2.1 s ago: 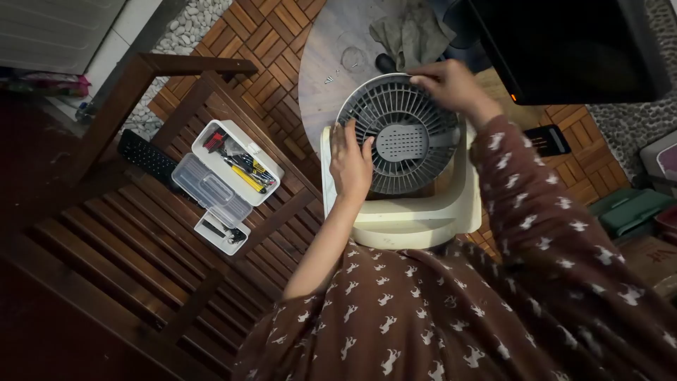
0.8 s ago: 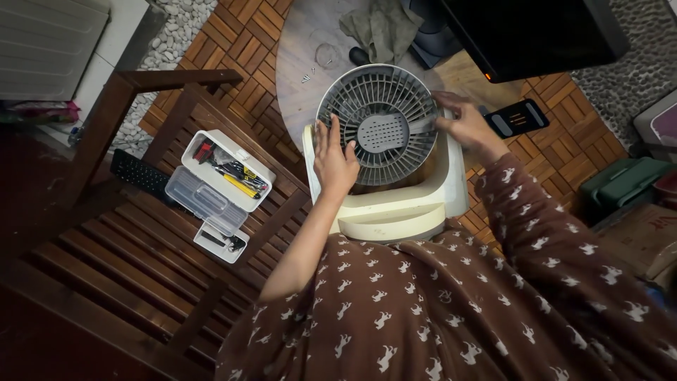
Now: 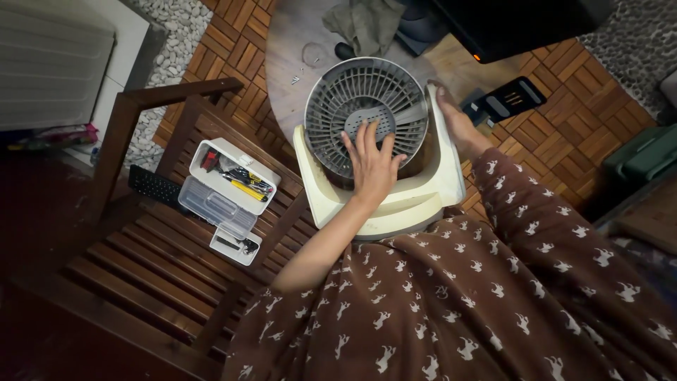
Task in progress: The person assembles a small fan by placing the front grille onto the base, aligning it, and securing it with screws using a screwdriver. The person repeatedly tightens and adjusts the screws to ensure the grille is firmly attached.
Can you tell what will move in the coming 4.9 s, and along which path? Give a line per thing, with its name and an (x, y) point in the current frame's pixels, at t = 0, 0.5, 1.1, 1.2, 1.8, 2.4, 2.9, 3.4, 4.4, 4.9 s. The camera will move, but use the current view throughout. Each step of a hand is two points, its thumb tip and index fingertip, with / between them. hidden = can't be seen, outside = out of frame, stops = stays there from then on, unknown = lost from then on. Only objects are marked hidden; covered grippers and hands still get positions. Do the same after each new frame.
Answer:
left hand: (406, 156)/(391, 135) (400, 136)/(394, 141) (397, 134)/(391, 141) (398, 137)/(388, 141) (328, 102)/(315, 80) (312, 103)/(313, 97) (321, 107)/(305, 98) (341, 113)/(318, 98) (388, 144)/(387, 146) (389, 145)/(388, 144)
right hand: (440, 90)/(422, 104) (439, 93)/(429, 86) (452, 88)/(426, 92) (454, 92)/(430, 93) (412, 139)/(425, 142) (418, 136)/(416, 130) (412, 134)/(404, 135) (407, 141)/(406, 132) (415, 134)/(413, 129) (416, 134)/(418, 126)

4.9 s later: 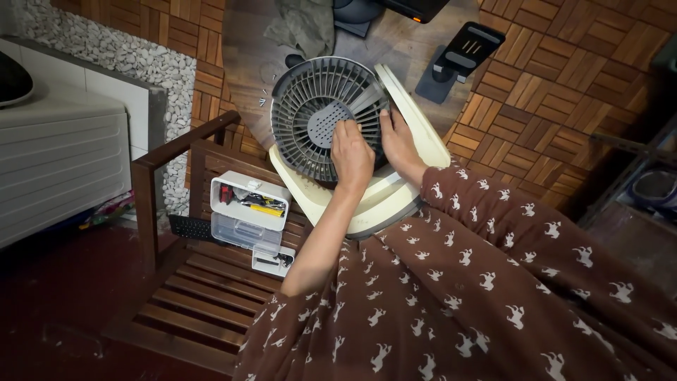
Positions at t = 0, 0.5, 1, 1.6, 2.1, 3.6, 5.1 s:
left hand: (358, 130)/(357, 129) (351, 127)/(350, 130) (352, 126)/(351, 128) (354, 133)/(353, 127) (358, 129)/(356, 130) (363, 130)/(359, 122) (335, 166)/(310, 156)
right hand: (384, 110)/(390, 101) (381, 111)/(390, 98) (380, 112)/(387, 97) (379, 113)/(386, 102) (379, 130)/(386, 109) (386, 132)/(397, 86) (399, 131)/(392, 97)

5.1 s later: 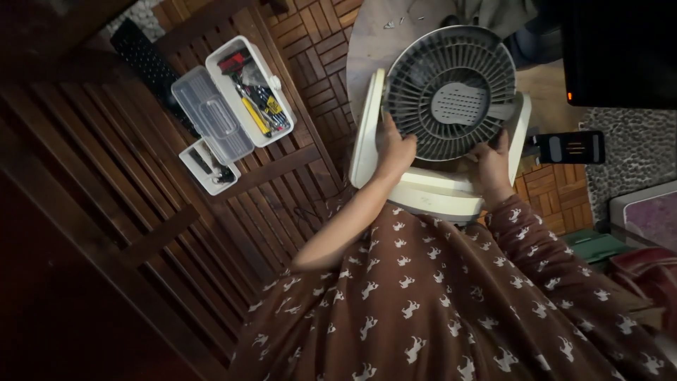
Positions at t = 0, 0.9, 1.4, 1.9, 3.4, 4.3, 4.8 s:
small cream fan with gray grille: (453, 112) (457, 117) (463, 120) (478, 122) (485, 114) stops
small metal screw: hidden hidden (392, 20) (402, 7) (453, 105) (481, 115) (461, 119)
left hand: (409, 135)/(388, 107) (387, 24)/(396, 5) (392, 24)/(393, 19) (405, 11)/(403, 8) (448, 98)/(456, 98) (471, 112)/(482, 113) (453, 116)/(464, 117)
right hand: (474, 149)/(489, 119) (481, 154)/(497, 132) (490, 152)/(512, 131) (502, 165)/(528, 132) (519, 142)/(518, 135) (515, 125)/(508, 125) (583, 184)/(596, 168)

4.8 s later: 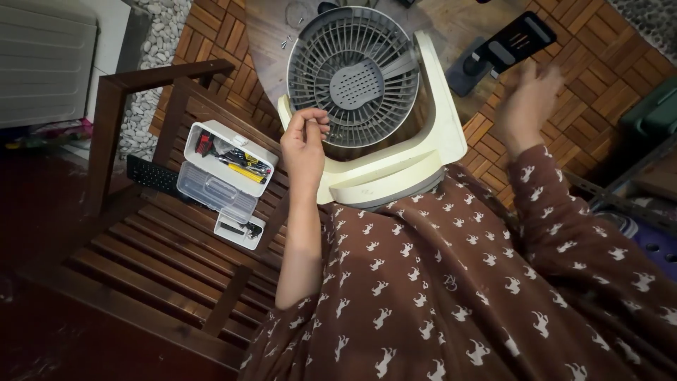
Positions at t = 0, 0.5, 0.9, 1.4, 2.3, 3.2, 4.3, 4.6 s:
small cream fan with gray grille: (359, 93) (351, 88) (351, 91) (351, 91) (351, 91) (314, 115) (344, 108) (346, 110)
small metal screw: (323, 116) (364, 103) (359, 108) hidden hidden hidden (299, 47) hidden
left hand: (313, 118)/(323, 114) (355, 106)/(365, 102) (351, 111)/(361, 107) (330, 112)/(339, 108) (325, 116)/(324, 112) (291, 129)/(288, 124) (303, 50)/(301, 49) (308, 47)/(306, 46)
right hand: (520, 89)/(523, 66) (409, 101)/(407, 82) (406, 85)/(399, 94) (398, 108)/(394, 110) (452, 93)/(446, 87) (306, 117)/(288, 93) (320, 35)/(315, 18) (329, 35)/(313, 30)

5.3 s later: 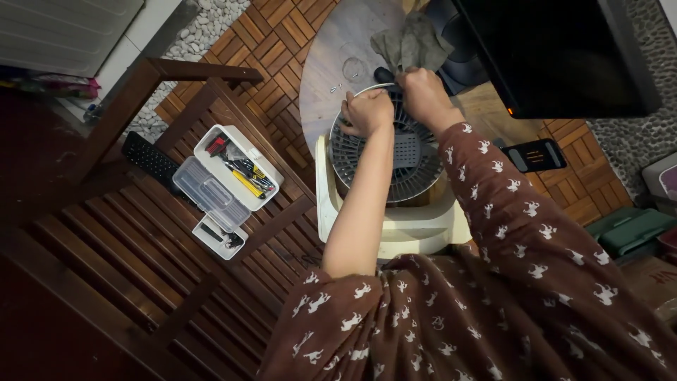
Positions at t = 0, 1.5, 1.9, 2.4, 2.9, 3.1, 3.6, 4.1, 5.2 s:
small cream fan with gray grille: (395, 158) (392, 144) (395, 145) (400, 153) (403, 146) (404, 147) (402, 149) stops
small metal screw: hidden hidden hidden (322, 112) (339, 115) (340, 116) (381, 91) (392, 86) hidden
black-handled screwdriver: (384, 75) (384, 75) (384, 75) (384, 75) (384, 75) (384, 75) (384, 75) (384, 75) (386, 60)
left hand: (384, 92)/(385, 93) (376, 85)/(371, 69) (353, 92)/(345, 78) (321, 114)/(319, 108) (339, 115)/(339, 112) (339, 116)/(339, 115) (374, 93)/(378, 86) (392, 89)/(389, 86) (391, 83)/(388, 87)
right hand: (408, 92)/(400, 84) (409, 81)/(402, 72) (412, 80)/(405, 71) (414, 83)/(410, 80) (419, 75)/(414, 71) (416, 77)/(413, 72) (411, 77)/(411, 74) (415, 82)/(414, 70) (383, 74)/(392, 62)

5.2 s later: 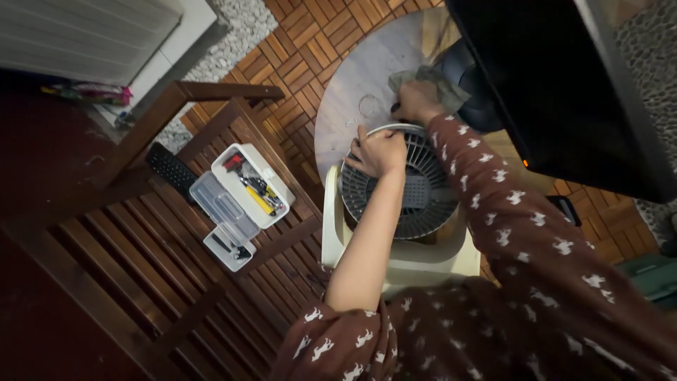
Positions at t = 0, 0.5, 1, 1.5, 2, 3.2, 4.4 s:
black-handled screwdriver: (397, 107) (397, 93) (398, 54) (448, 104) (410, 108) (379, 140) (424, 128)
left hand: (399, 132)/(396, 135) (398, 133)/(394, 134) (404, 135)/(401, 134) (395, 127)/(395, 129) (416, 129)/(399, 96) (384, 146)/(363, 134) (433, 141)/(449, 113)
right hand: (394, 118)/(404, 106) (392, 100)/(405, 78) (392, 31)/(400, 27) (432, 73)/(430, 75) (411, 76)/(390, 77) (420, 127)/(414, 119) (419, 128)/(416, 120)

